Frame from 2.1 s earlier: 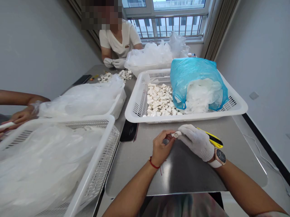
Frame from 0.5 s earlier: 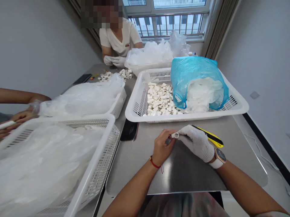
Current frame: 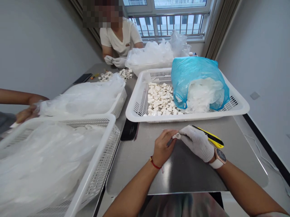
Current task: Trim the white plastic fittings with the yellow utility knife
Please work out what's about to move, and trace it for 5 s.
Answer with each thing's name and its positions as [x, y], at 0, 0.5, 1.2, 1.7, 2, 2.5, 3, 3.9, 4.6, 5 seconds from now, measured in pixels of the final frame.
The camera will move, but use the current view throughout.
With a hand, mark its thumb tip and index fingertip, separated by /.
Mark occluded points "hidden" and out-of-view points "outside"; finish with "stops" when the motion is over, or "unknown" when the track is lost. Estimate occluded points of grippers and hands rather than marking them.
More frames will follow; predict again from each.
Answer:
white plastic fitting: [177, 136] [176, 135] [176, 134] [177, 135] [177, 135] [177, 134] [177, 136] [174, 130] [174, 129] [168, 128]
yellow and black utility knife: [209, 136] [209, 136] [209, 136] [209, 136] [209, 136] [209, 136] [209, 136] hidden [189, 131] [186, 133]
left hand: [175, 138]/[179, 132] [176, 137]/[179, 132] [175, 137]/[177, 133] [177, 138]/[176, 134] [177, 138]/[177, 135] [177, 138]/[176, 133] [178, 139]/[177, 135] [176, 133]/[173, 129] [175, 131]/[174, 127] [168, 128]/[169, 127]
right hand: [181, 136]/[179, 137] [181, 136]/[178, 137] [181, 136]/[177, 131] [180, 137]/[178, 133] [179, 137]/[177, 135] [179, 138]/[177, 136] [180, 137]/[177, 134] [187, 130]/[187, 128] [190, 132]/[189, 125] [188, 134]/[185, 127]

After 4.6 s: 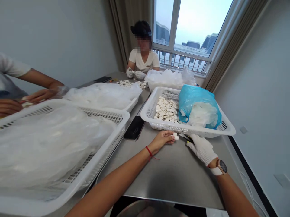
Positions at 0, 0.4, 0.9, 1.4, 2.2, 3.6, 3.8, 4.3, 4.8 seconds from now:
left hand: [176, 138]/[175, 135] [170, 134]/[171, 134] [171, 136]/[171, 136] [172, 137]/[171, 137] stops
right hand: [188, 143]/[188, 137] [187, 144]/[184, 138] [189, 144]/[182, 139] stops

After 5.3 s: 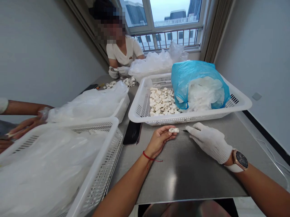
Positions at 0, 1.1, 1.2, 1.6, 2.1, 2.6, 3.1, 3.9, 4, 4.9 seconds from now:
yellow and black utility knife: [187, 131] [185, 135] [185, 135] [186, 135] [186, 136] [187, 135] [186, 133] [188, 138] [189, 138] [186, 132]
left hand: [174, 133]/[174, 128] [172, 129]/[175, 131] [175, 132]/[175, 132] [175, 134]/[173, 132] [176, 134]/[174, 131] [178, 136]/[178, 132] [177, 136]/[179, 132] [176, 136]/[179, 132] [176, 136]/[179, 131] [172, 130]/[171, 129]
right hand: [192, 134]/[187, 129] [191, 137]/[186, 133] [191, 137]/[186, 133] [191, 136]/[186, 132] [190, 138]/[185, 133] [191, 138]/[186, 132] [191, 137]/[186, 131] [191, 140]/[184, 135] [190, 141]/[183, 136] [191, 135]/[187, 130]

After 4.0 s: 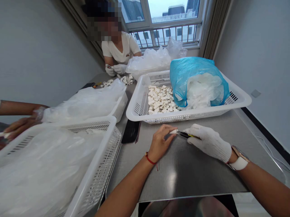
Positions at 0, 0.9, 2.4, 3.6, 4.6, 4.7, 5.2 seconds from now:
yellow and black utility knife: [189, 136] [185, 130] [186, 130] [187, 133] [186, 132] [186, 135] [190, 135]
left hand: [175, 134]/[178, 129] [172, 128]/[170, 127] [172, 129]/[172, 126] [174, 132]/[173, 127] [174, 131]/[171, 129] [174, 132]/[171, 129] [177, 134]/[176, 128]
right hand: [190, 139]/[182, 134] [191, 133]/[186, 128] [191, 134]/[186, 129] [191, 136]/[185, 130] [190, 135]/[185, 130] [190, 137]/[184, 132] [190, 138]/[184, 134]

